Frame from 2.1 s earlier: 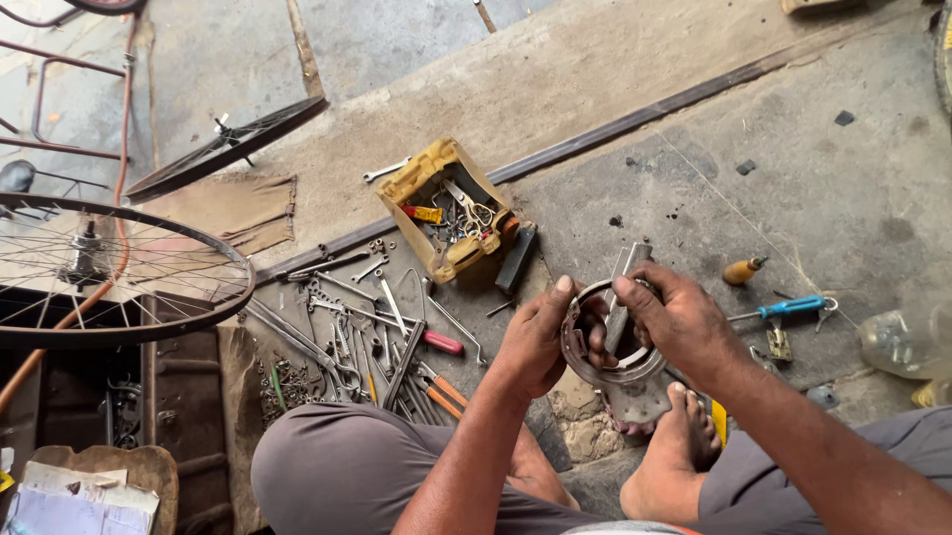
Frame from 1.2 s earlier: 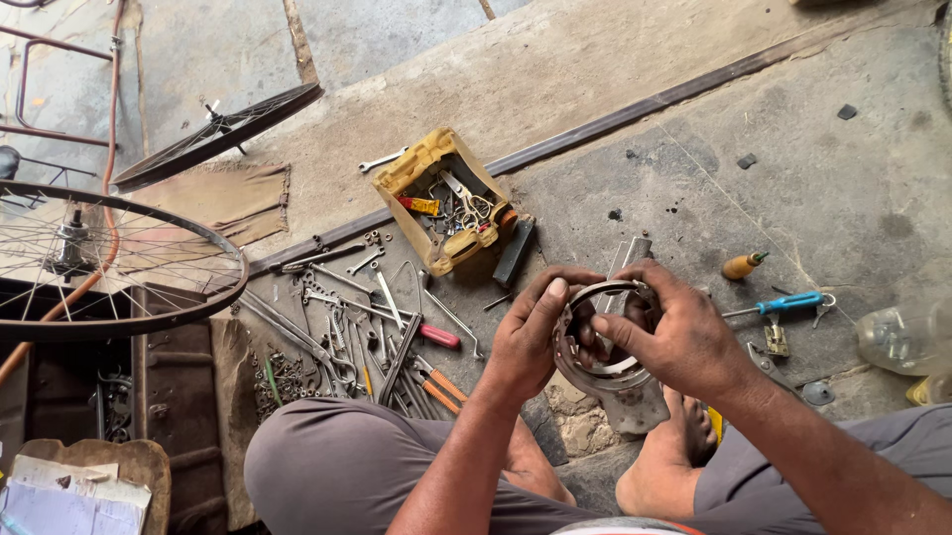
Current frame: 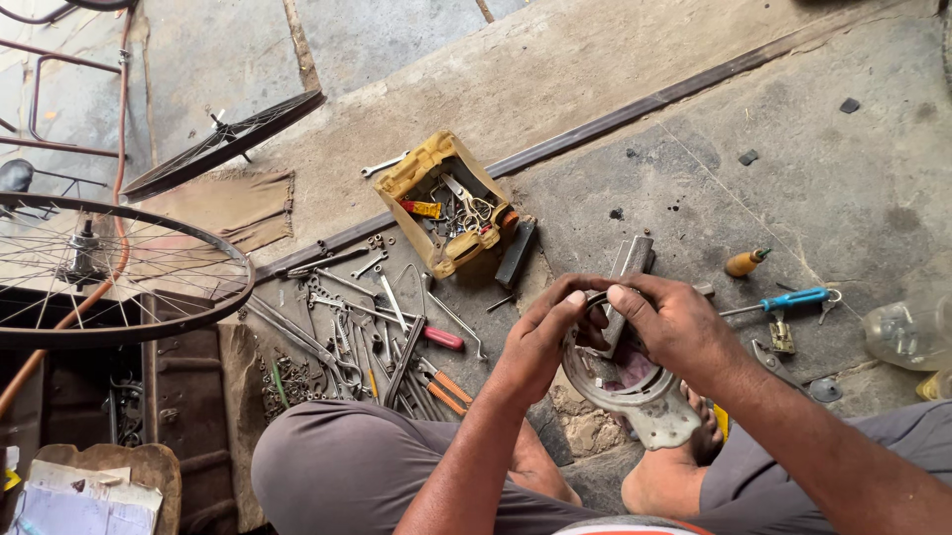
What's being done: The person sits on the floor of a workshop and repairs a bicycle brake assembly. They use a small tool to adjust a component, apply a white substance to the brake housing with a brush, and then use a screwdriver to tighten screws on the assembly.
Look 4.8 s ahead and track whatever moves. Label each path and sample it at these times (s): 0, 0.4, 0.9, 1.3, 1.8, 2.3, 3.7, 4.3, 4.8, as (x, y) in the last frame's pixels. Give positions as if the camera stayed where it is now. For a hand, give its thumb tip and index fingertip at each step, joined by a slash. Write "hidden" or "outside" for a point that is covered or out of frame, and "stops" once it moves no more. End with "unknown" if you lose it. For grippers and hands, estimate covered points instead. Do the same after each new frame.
ring-shaped whitish metal housing: (625, 366) (622, 354) (562, 320) (562, 324) (564, 332) (558, 338) (548, 290) (565, 293) (556, 314)
small brass lock cylinder: (781, 336) (781, 336) (781, 336) (781, 336) (781, 336) (781, 336) hidden (736, 314) (675, 299)
blue-handled screwdriver: (781, 302) (781, 302) (781, 302) (781, 302) (781, 302) (781, 302) (790, 309) (775, 273) (775, 273)
left hand: (577, 296)/(609, 285) (558, 273)/(606, 287) (489, 263)/(540, 256) (475, 279)/(550, 271) (468, 251)/(554, 271) (471, 250)/(567, 269) (503, 246)/(537, 215) (511, 244)/(542, 212) (510, 251)/(556, 225)
right hand: (613, 292)/(611, 288) (623, 289)/(605, 291) (583, 427)/(576, 315) (589, 397)/(591, 334) (583, 414)/(579, 342) (576, 409)/(574, 342) (782, 340)/(823, 334) (725, 305)/(729, 276) (704, 268)/(698, 275)

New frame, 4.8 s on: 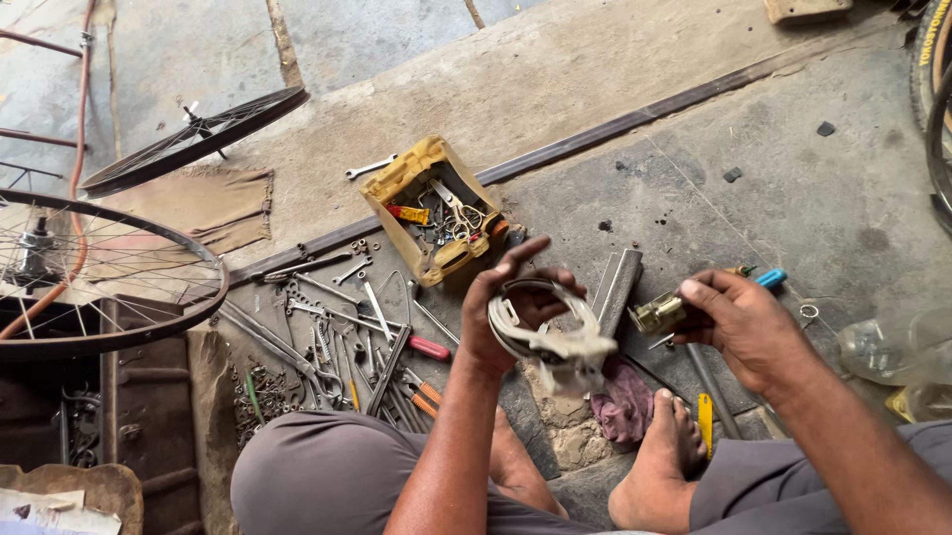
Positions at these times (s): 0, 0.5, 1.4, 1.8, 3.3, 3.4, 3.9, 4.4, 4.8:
ring-shaped whitish metal housing: (547, 330) (609, 370) (609, 353) (599, 337) (625, 365) (623, 367) (614, 374) (616, 368) (557, 311)
small brass lock cylinder: (657, 314) (618, 313) (637, 308) (625, 306) (639, 311) (639, 310) (627, 311) (630, 307) (691, 310)
left hand: (502, 266)/(548, 240) (614, 320)/(610, 313) (623, 316)/(608, 301) (623, 313)/(609, 303) (634, 317)/(626, 307) (631, 319)/(619, 310) (619, 315)/(616, 310) (600, 304)/(611, 291) (479, 249)/(529, 225)
right hand: (687, 285)/(681, 291) (649, 303)/(641, 310) (673, 298)/(668, 306) (661, 281)/(655, 290) (677, 286)/(669, 297) (677, 287)/(669, 298) (683, 324)/(686, 303) (632, 324)/(629, 287) (713, 343)/(683, 305)

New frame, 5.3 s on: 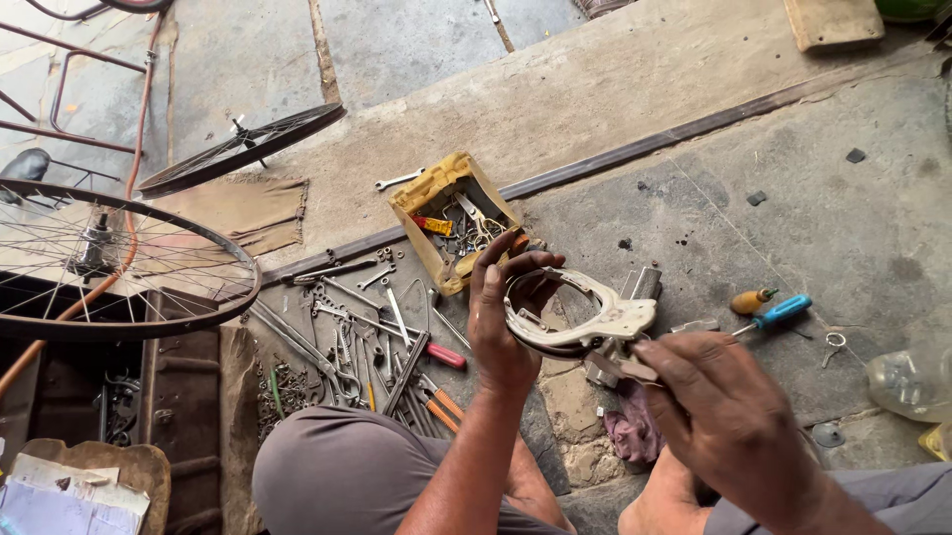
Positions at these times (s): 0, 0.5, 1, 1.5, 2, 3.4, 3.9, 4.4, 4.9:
ring-shaped whitish metal housing: (580, 318) (575, 319) (574, 323) (569, 322) (566, 325) (554, 326) (543, 326) (561, 326) (569, 333)
small brass lock cylinder: (634, 366) (640, 353) (653, 349) (647, 358) (635, 356) (610, 365) (590, 378) hidden hidden
left hand: (489, 271)/(510, 234) (486, 290)/(487, 244) (491, 305)/(478, 246) (487, 307)/(472, 243) (492, 306)/(475, 245) (495, 295)/(482, 236) (499, 286)/(497, 231) (504, 277)/(513, 231) (510, 279)/(524, 233)
right hand: (644, 385)/(642, 343) (631, 377)/(651, 347) (614, 385)/(672, 336) (605, 388)/(667, 314) (609, 391)/(624, 371) (574, 403)/(616, 355) (559, 408)/(597, 334) (575, 384)/(563, 357) (580, 388)/(572, 375)

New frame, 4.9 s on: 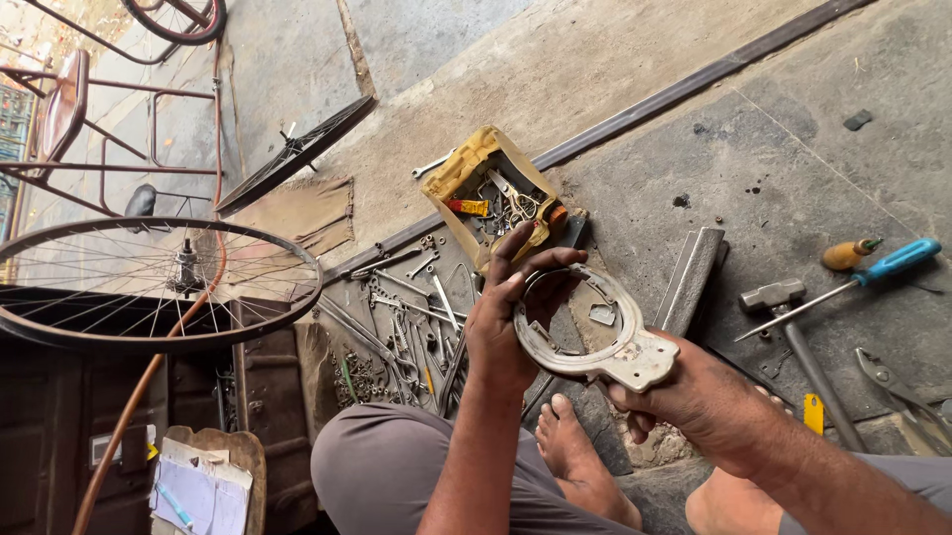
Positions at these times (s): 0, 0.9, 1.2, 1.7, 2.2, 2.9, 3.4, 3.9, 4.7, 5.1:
ring-shaped whitish metal housing: (589, 330) (591, 327) (593, 329) (603, 324) (611, 317) (594, 308) (616, 314) (607, 314) (598, 319) (595, 324)
left hand: (516, 278)/(530, 224) (526, 274)/(544, 238) (511, 260)/(558, 242) (518, 259)/(579, 248) (525, 258)/(588, 250) (497, 265)/(546, 248) (528, 257)/(579, 258) (527, 259)/(573, 256) (513, 268)/(556, 267) (519, 270)/(560, 272)
right hand: (605, 389)/(601, 371) (627, 356)/(593, 360) (619, 359)/(592, 366) (623, 358)/(601, 347) (623, 357)/(609, 340) (604, 384)/(671, 289) (615, 382)/(643, 302) (599, 390)/(639, 300) (645, 390)/(614, 359) (654, 394)/(618, 365)

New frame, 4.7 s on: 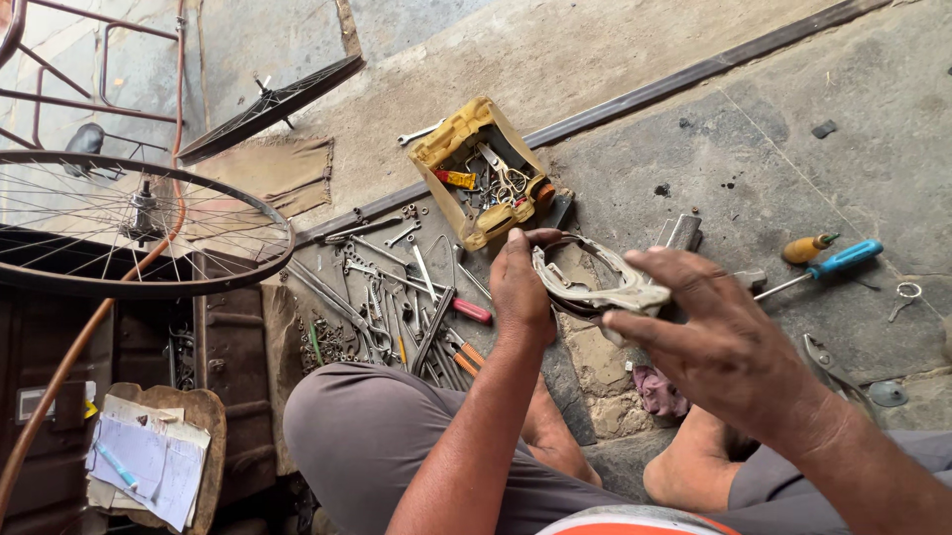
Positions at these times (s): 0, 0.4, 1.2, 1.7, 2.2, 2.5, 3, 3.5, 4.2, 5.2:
ring-shaped whitish metal housing: (595, 282) (590, 288) (553, 270) (377, 260) (397, 259) (438, 230) (567, 265) (672, 296) (677, 294) (683, 294)
small brass lock cylinder: hidden hidden (599, 307) (430, 264) hidden hidden hidden hidden hidden hidden
purple-handled screwdriver: hidden hidden hidden hidden hidden (898, 420) (869, 419) (821, 417) (834, 417) (915, 424)
left hand: (511, 232)/(553, 234) (517, 235)/(556, 240) (472, 227)/(512, 222) (284, 279)/(312, 250) (375, 233)/(393, 230) (415, 233)/(439, 226) (500, 223)/(529, 218) (572, 216)/(621, 224) (562, 225)/(616, 225) (565, 227)/(619, 228)
right hand: (639, 346)/(615, 313) (646, 352)/(615, 323) (771, 346)/(768, 336) (707, 335)/(700, 311) outside (924, 467)/(923, 450) (891, 402)/(900, 381) (861, 463)/(833, 398) (834, 439)/(803, 398) (887, 434)/(904, 391)

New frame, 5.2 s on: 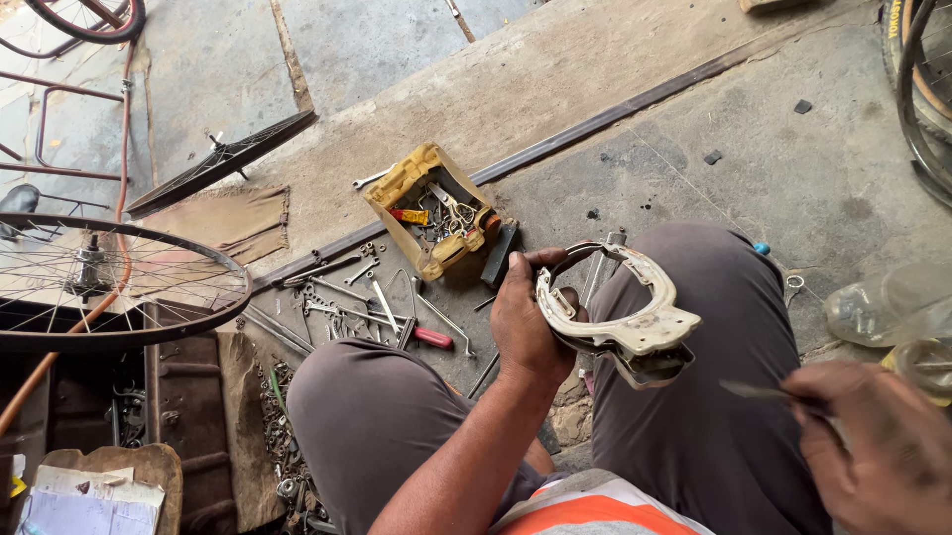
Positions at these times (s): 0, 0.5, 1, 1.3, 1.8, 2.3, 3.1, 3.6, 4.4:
ring-shaped whitish metal housing: (614, 311) (638, 307) (655, 313) (660, 314) (656, 312) (673, 303) (657, 299) (646, 297) (647, 297)
purple-handled screwdriver: (803, 401) (735, 380) (754, 387) (756, 399) (734, 402) (772, 409) (754, 464) (716, 427) (698, 427)
left hand: (510, 260)/(556, 257) (517, 268)/(564, 264) (539, 269)/(588, 269) (552, 246)/(601, 262) (559, 235)/(598, 253) (562, 234)/(601, 256) (553, 238)/(586, 251) (555, 234)/(583, 246) (566, 219)/(589, 243)
right hand: (786, 414)/(790, 375) (664, 372)/(697, 340) (669, 385)/(702, 352) (671, 383)/(702, 355) (667, 390)/(689, 351) (699, 373)/(716, 370) (689, 358)/(719, 334) (661, 360)/(659, 340) (659, 358)/(662, 342)

